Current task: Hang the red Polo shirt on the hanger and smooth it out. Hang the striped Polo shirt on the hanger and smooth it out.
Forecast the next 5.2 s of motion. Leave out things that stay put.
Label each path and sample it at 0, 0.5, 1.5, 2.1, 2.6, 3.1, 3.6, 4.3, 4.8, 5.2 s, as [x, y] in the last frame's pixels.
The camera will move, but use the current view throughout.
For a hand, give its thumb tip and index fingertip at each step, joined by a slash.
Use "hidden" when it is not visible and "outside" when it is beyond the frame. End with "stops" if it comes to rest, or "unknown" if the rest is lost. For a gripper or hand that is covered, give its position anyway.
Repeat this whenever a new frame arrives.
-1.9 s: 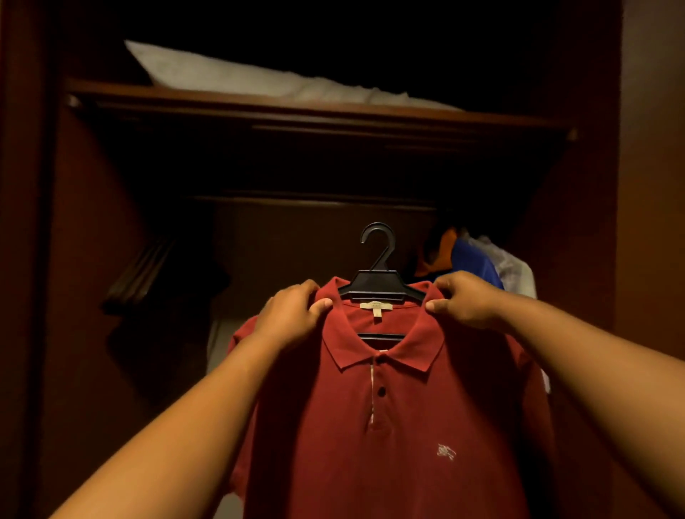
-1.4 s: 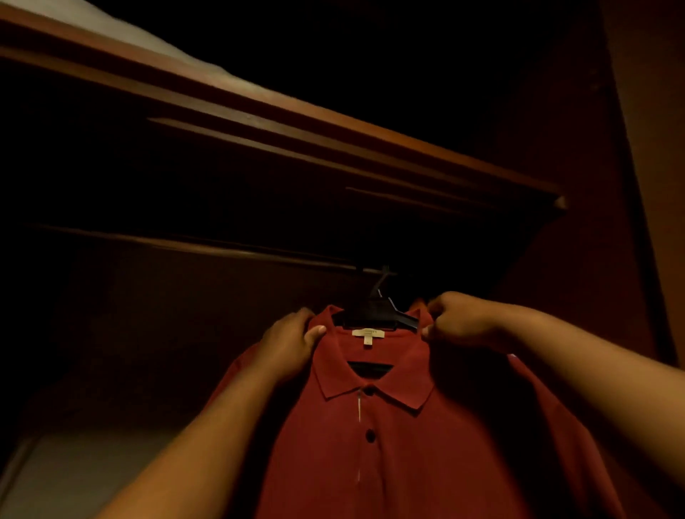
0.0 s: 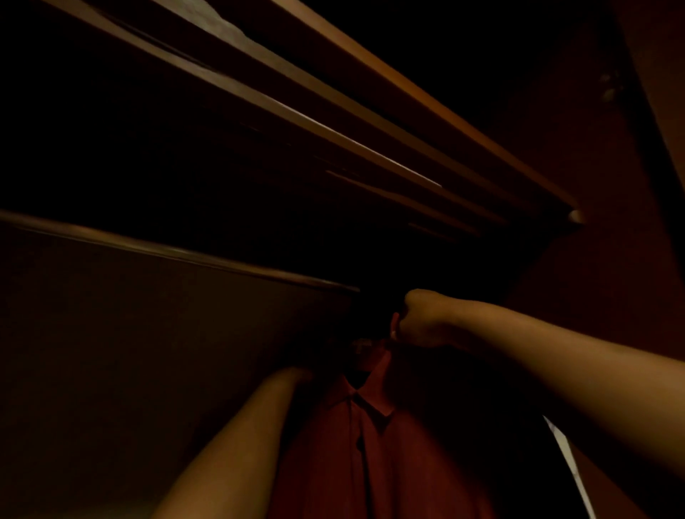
red polo shirt on hanger: [375, 449] [371, 461] outside outside hidden hidden hidden hidden hidden hidden
right hand: [395, 335]/[391, 327] [392, 347]/[389, 342] [439, 375]/[440, 385] unknown

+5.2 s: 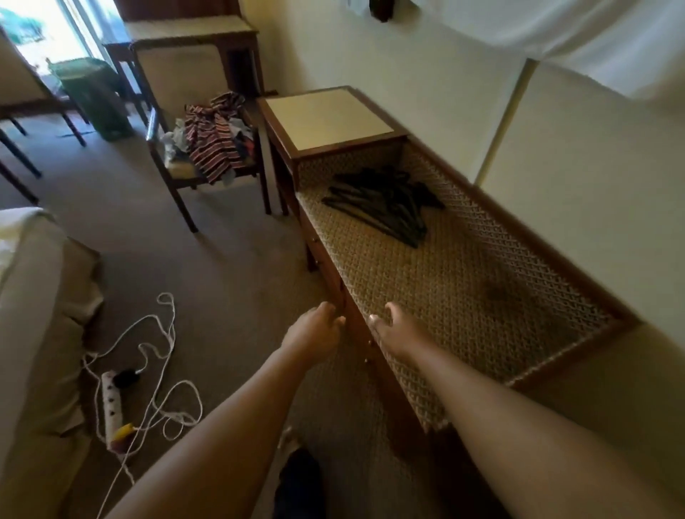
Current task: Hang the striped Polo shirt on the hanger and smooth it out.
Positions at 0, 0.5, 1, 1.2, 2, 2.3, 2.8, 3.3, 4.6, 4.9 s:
black plastic hanger: [377, 216] [377, 216] [377, 216] [375, 217] [362, 142] [338, 112] [329, 100] [354, 120] [369, 130] [373, 125]
left hand: [342, 316]/[334, 309] [343, 194]/[343, 191] [350, 197]/[353, 196] [351, 204]/[354, 202] [337, 127]/[338, 127] [309, 97]/[313, 97] [299, 79]/[305, 81] [332, 92]/[336, 95] [346, 95]/[352, 97] [331, 90]/[336, 90]
right hand: [372, 312]/[387, 299] [378, 200]/[391, 202] [389, 215]/[397, 215] [390, 221]/[396, 220] [378, 142]/[383, 142] [348, 107]/[352, 108] [332, 92]/[334, 93] [355, 109]/[357, 111] [363, 109]/[369, 112] [345, 95]/[353, 98]

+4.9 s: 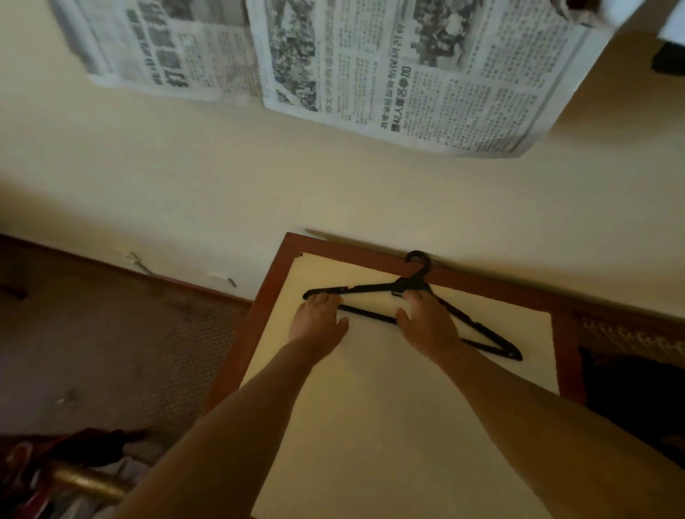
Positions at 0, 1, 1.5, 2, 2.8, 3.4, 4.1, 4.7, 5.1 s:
red and navy striped polo shirt: [21, 476] [21, 476] outside outside outside outside outside outside outside
left hand: [348, 313]/[341, 294] outside outside outside outside outside [255, 498]/[247, 475] [279, 461]/[299, 448] [304, 334]/[299, 348]
right hand: [400, 306]/[405, 292] outside outside outside outside outside outside [549, 503]/[529, 496] [598, 413]/[593, 441]

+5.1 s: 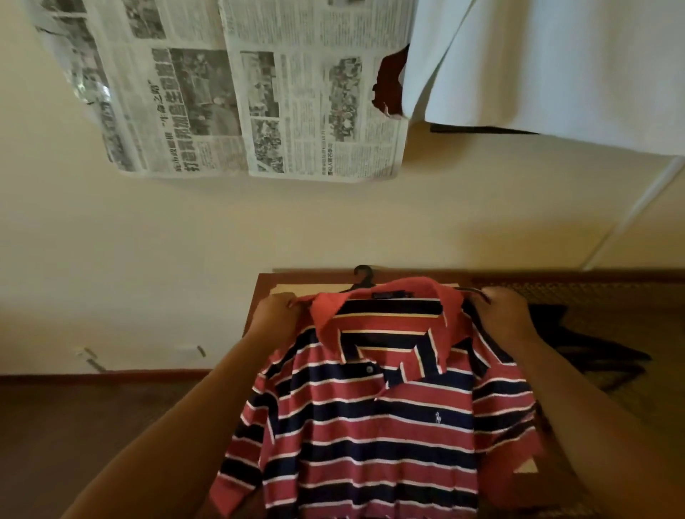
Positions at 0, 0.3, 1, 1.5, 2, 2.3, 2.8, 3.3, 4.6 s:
black plastic hanger: [364, 282] [364, 282] [364, 282] [364, 282] [385, 265] [429, 250] [379, 273] [361, 276] [361, 276]
red and navy striped polo shirt: [380, 428] [380, 402] [373, 380] [372, 384] [373, 371] [375, 372] [370, 369] [371, 374] [379, 373]
left hand: [300, 303]/[297, 318] [307, 290]/[311, 301] [347, 309]/[332, 305] [348, 318]/[332, 308] [336, 287]/[338, 298] [328, 292]/[330, 297] [342, 285]/[344, 288] [362, 314]/[361, 299] [366, 327]/[369, 318]
right hand: [469, 288]/[478, 312] [447, 301]/[454, 308] [409, 296]/[412, 297] [388, 295]/[387, 301] [407, 262]/[405, 266] [452, 254]/[449, 258] [407, 288]/[408, 294] [373, 323]/[390, 307] [426, 297]/[427, 307]

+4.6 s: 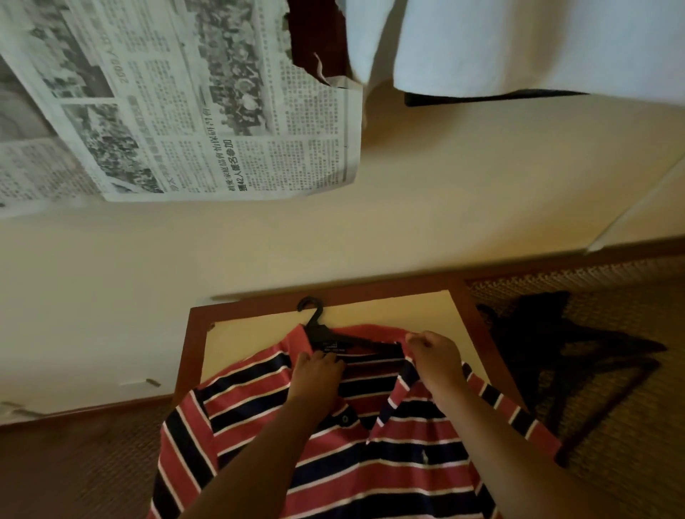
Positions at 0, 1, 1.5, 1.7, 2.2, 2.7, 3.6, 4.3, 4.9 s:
red and navy striped polo shirt: [359, 455] [346, 476] [355, 484] [356, 481] [358, 480] [354, 481] [353, 483] [353, 481] [356, 476]
left hand: [337, 378]/[341, 360] [320, 404]/[328, 394] [346, 415]/[346, 410] [343, 412]/[352, 419] [347, 416]/[356, 416] [346, 412]/[355, 416] [344, 415]/[352, 415] [319, 391]/[324, 375] [341, 369]/[341, 368]
right hand: [413, 335]/[416, 357] [337, 417]/[348, 416] [357, 407]/[357, 414] [358, 406]/[356, 413] [361, 404]/[356, 406] [360, 408]/[352, 412] [359, 411]/[358, 422] [348, 379]/[353, 370] [361, 364]/[360, 369]

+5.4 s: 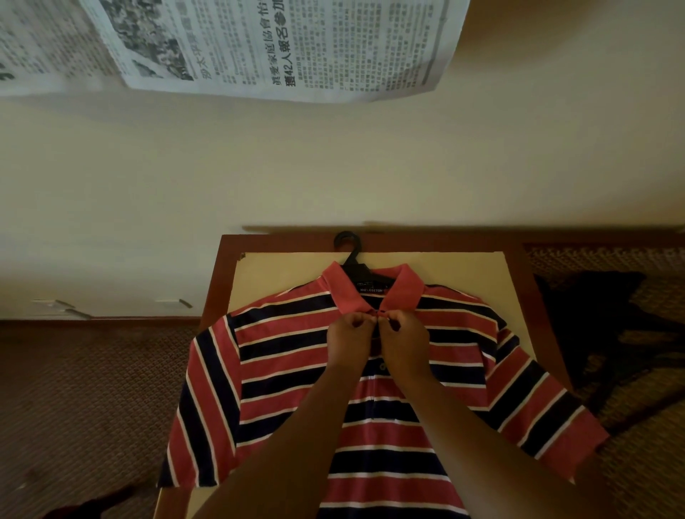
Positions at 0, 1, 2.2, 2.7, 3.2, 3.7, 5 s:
black plastic hanger: [356, 272] [356, 272] [356, 272] [358, 273] [366, 268] [371, 269] [371, 269]
left hand: [368, 318]/[378, 321] [376, 324]/[379, 317] [369, 322]/[364, 325] [336, 307]/[309, 279] [330, 314]/[298, 285] [368, 307]/[347, 277] [470, 386]/[447, 348]
right hand: [384, 314]/[378, 325] [381, 318]/[375, 322] [389, 314]/[383, 320] [377, 276]/[373, 263] [388, 276]/[385, 263] [424, 301]/[434, 281] [541, 401]/[531, 362]

